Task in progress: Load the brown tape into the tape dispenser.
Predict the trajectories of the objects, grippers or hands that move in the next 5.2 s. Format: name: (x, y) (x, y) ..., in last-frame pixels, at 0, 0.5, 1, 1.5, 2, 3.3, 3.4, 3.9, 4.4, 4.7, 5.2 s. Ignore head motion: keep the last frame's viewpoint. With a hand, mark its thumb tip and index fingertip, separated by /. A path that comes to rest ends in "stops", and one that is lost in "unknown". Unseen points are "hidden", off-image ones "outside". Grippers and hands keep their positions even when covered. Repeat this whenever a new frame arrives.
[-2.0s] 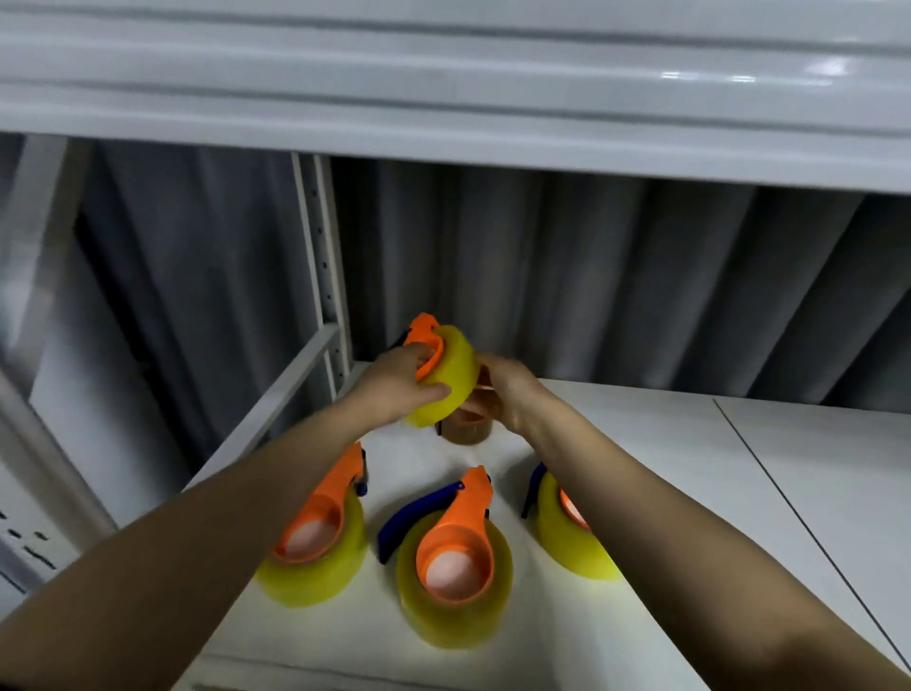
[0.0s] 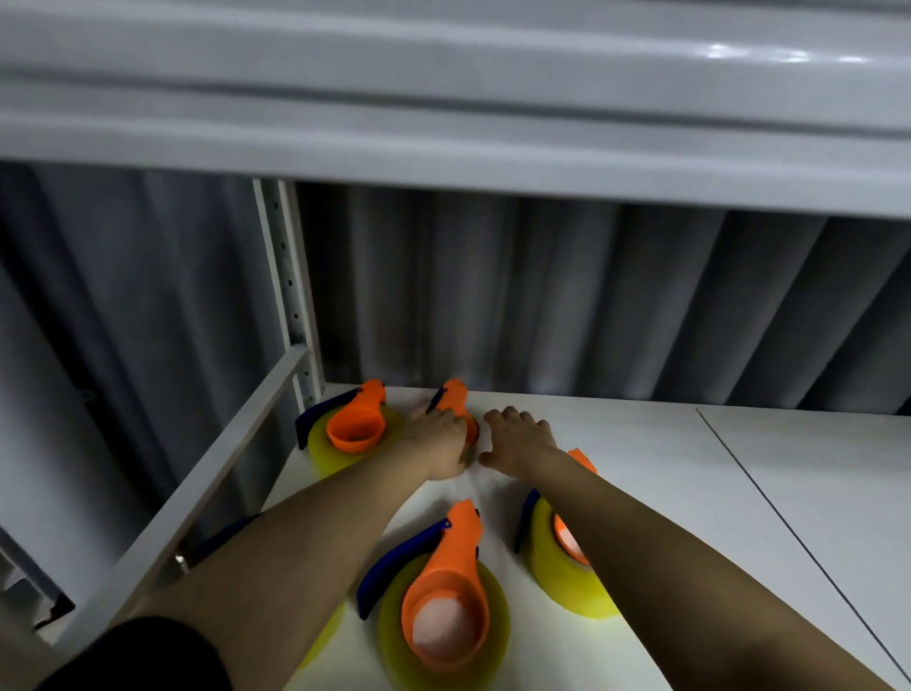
orange and blue tape dispenser: (453, 407) (449, 413) (503, 392) (518, 390) (511, 390) (529, 360) (529, 359) (530, 361) (524, 352) (506, 355) (529, 355)
brown tape roll: hidden hidden (506, 425) (514, 448) (515, 446) (522, 426) (522, 425) (518, 422) (532, 414) (525, 415) (545, 423)
left hand: (470, 450)/(459, 433) (476, 430)/(476, 418) (505, 428)/(512, 424) (499, 406)/(532, 408) (492, 390)/(526, 395) (480, 370)/(497, 373) (479, 371)/(491, 368) (477, 369)/(502, 381) (499, 368)/(523, 368) (480, 375)/(497, 385) (523, 395)/(535, 376)
right hand: (478, 448)/(489, 413) (499, 441)/(504, 416) (507, 411)/(521, 382) (499, 425)/(525, 388) (496, 453)/(535, 379) (527, 395)/(540, 361) (520, 394)/(536, 368) (499, 436)/(532, 348) (538, 388)/(530, 376) (506, 432)/(532, 354) (545, 374)/(509, 394)

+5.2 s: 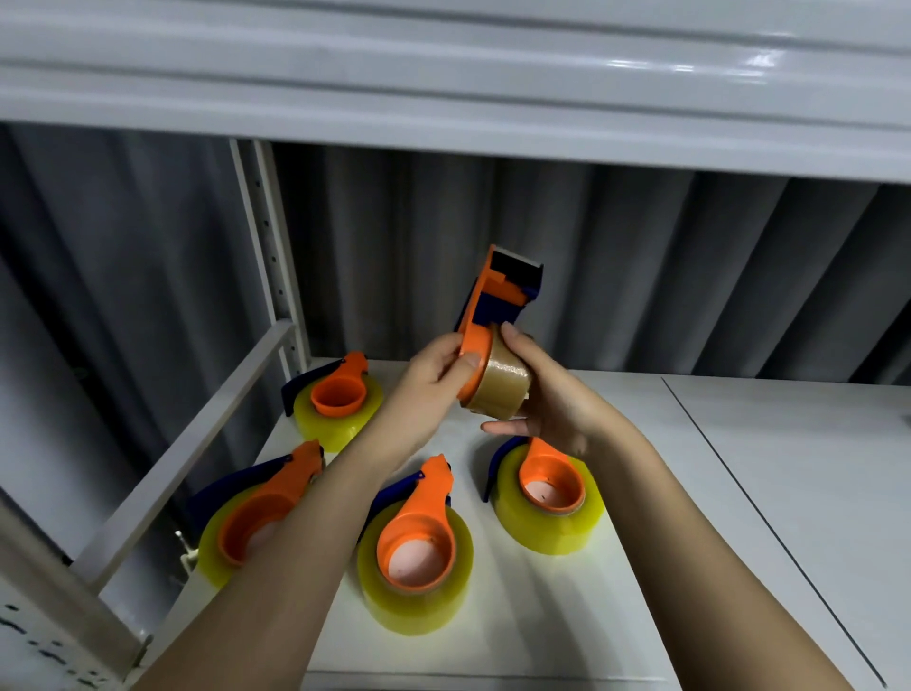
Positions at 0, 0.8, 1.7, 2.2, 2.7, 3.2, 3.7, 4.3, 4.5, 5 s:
orange and blue tape dispenser: (487, 316) (459, 331) (445, 417) (444, 421) (444, 421) (444, 421) (444, 421) (444, 421) (444, 421) hidden
brown tape roll: (500, 376) (485, 367) (505, 387) (510, 400) (548, 388) (750, 421) (859, 440) outside outside outside
left hand: (479, 350)/(491, 334) (443, 341)/(455, 338) (454, 384)/(452, 395) (444, 389)/(420, 395) (483, 378)/(475, 341) (682, 414)/(653, 372) (800, 426)/(764, 397) (894, 436)/(859, 405) outside outside
right hand: (498, 331)/(471, 354) (460, 347)/(486, 325) (477, 385)/(515, 345) (484, 402)/(516, 359) (526, 404)/(551, 345) (730, 440)/(744, 386) (835, 449)/(851, 397) outside outside outside

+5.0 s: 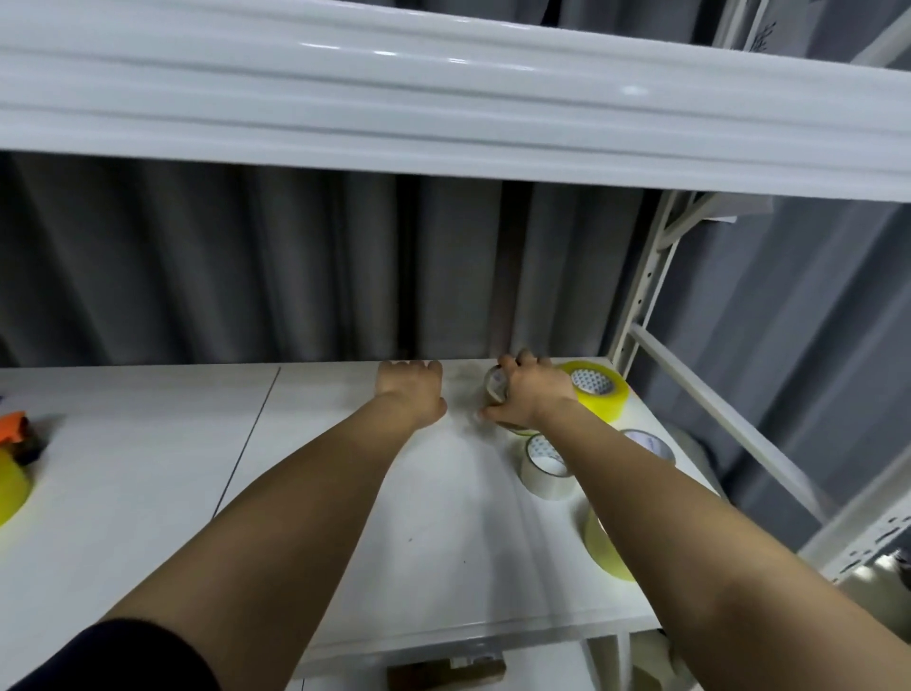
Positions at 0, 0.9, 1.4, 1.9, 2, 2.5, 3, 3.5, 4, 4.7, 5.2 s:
brown tape roll: (501, 390) (609, 373) (632, 366) (645, 354) (650, 343) (629, 369) (581, 407) (582, 413) (597, 411) stops
yellow tape roll: (592, 389) (592, 389) (594, 389) (589, 390) (594, 383) (582, 344) (560, 346) (564, 352) (578, 347) (563, 385) (397, 395)
left hand: (436, 389)/(426, 364) (574, 393)/(558, 365) (606, 411)/(606, 384) (609, 403)/(600, 384) (618, 391)/(601, 370) (605, 351)/(591, 339) (577, 351)/(568, 340) (579, 355)/(572, 345) (597, 359)/(585, 341) (508, 386)/(512, 384) (334, 396)/(326, 380)
right hand: (479, 407)/(502, 358) (600, 390)/(610, 345) (626, 379)/(638, 338) (636, 360)/(651, 319) (644, 350)/(660, 311) (620, 374)/(631, 339) (577, 422)/(582, 385) (573, 422)/(582, 377) (599, 318)/(580, 333) (570, 362)/(558, 369) (389, 392)/(388, 381)

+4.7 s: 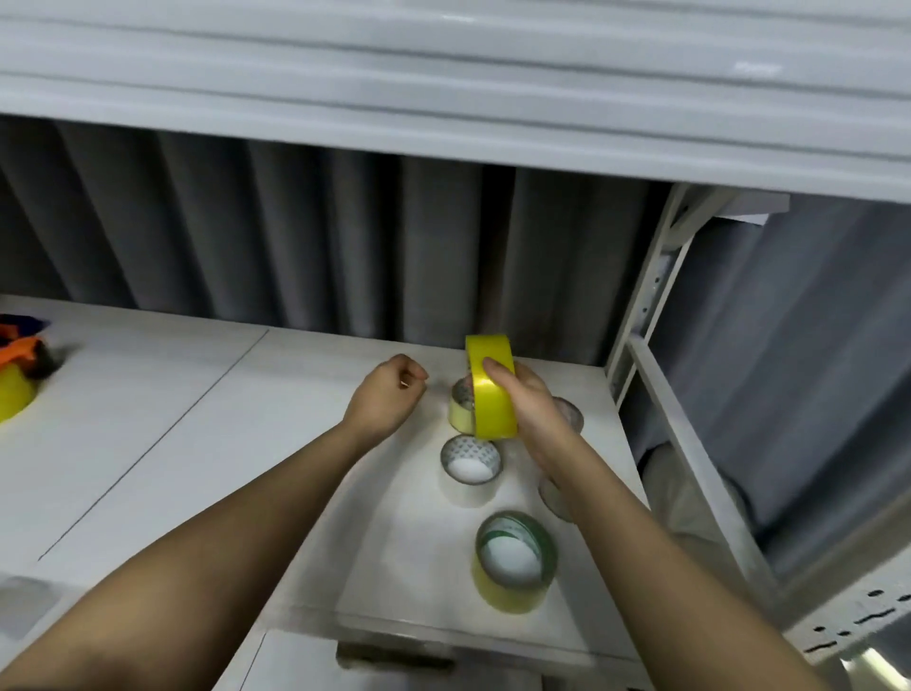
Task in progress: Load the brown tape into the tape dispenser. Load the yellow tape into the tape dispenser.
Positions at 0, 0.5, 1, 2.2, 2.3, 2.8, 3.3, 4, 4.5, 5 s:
orange and blue tape dispenser: (14, 331) (14, 331) (14, 331) (14, 331) (14, 331) (16, 337) (32, 350) outside outside outside
yellow tape roll: (491, 386) (284, 367) (215, 369) (28, 312) (40, 320) (33, 324) outside outside outside outside
left hand: (417, 377)/(426, 376) (252, 360)/(255, 344) (192, 366)/(198, 353) (31, 306)/(45, 308) (20, 305)/(33, 315) outside outside outside outside outside
right hand: (484, 362)/(477, 368) (284, 363)/(290, 352) (227, 332)/(238, 351) (41, 302)/(64, 311) (44, 302)/(69, 312) (38, 302)/(63, 316) outside outside outside outside

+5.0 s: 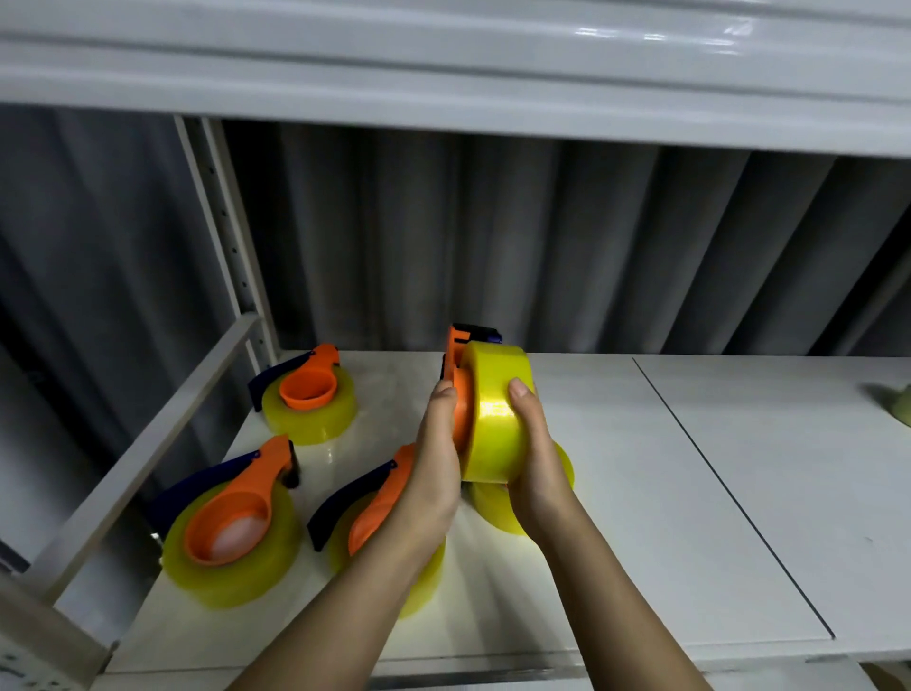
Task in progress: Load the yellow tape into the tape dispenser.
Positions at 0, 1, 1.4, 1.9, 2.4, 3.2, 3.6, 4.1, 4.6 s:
orange and blue tape dispenser: (458, 382) (482, 367) (474, 364) (471, 368) (472, 378) (498, 396) (506, 406) (491, 397) (498, 395)
yellow tape roll: (494, 413) (465, 431) (464, 433) (466, 435) (468, 443) (468, 460) stops
left hand: (447, 402)/(478, 392) (444, 398)/(462, 418) (429, 392)/(459, 408) (440, 406)/(457, 413) (479, 400)/(465, 446) (470, 417)/(457, 464) (474, 416)/(468, 453) (481, 419)/(471, 453) (477, 418)/(473, 461)
right hand: (507, 370)/(487, 373) (460, 427)/(482, 371) (458, 420)/(479, 378) (477, 412)/(481, 382) (501, 390)/(512, 397) (521, 377)/(523, 364) (527, 378)/(504, 390) (492, 388)/(494, 386) (489, 384)/(525, 346)

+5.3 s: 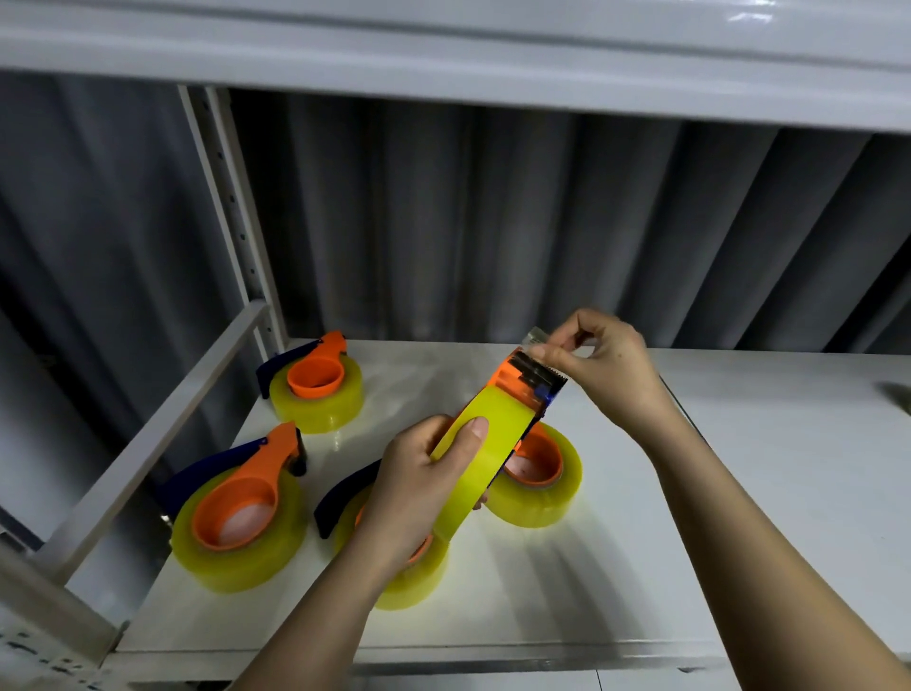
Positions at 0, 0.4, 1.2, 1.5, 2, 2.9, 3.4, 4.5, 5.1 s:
orange and blue tape dispenser: (518, 390) (526, 404) (519, 390) (522, 394) (518, 394) (584, 404) (688, 438) (667, 460) (652, 449)
yellow tape roll: (477, 456) (471, 464) (475, 463) (480, 465) (475, 467) (538, 477) (631, 512) (637, 528) (629, 520)
left hand: (483, 417)/(484, 450) (467, 420)/(480, 431) (473, 411)/(469, 441) (477, 417)/(478, 447) (484, 429)/(480, 463) (571, 402)/(556, 424) (644, 469)/(654, 486) (675, 501)/(653, 500) (682, 389)/(670, 388)
right hand: (531, 345)/(551, 354) (529, 346)/(543, 353) (548, 346)/(564, 358) (558, 348)/(576, 361) (551, 349)/(572, 360) (593, 332)/(621, 329) (716, 352)/(747, 364) (690, 374)/(708, 382) (676, 368)/(693, 374)

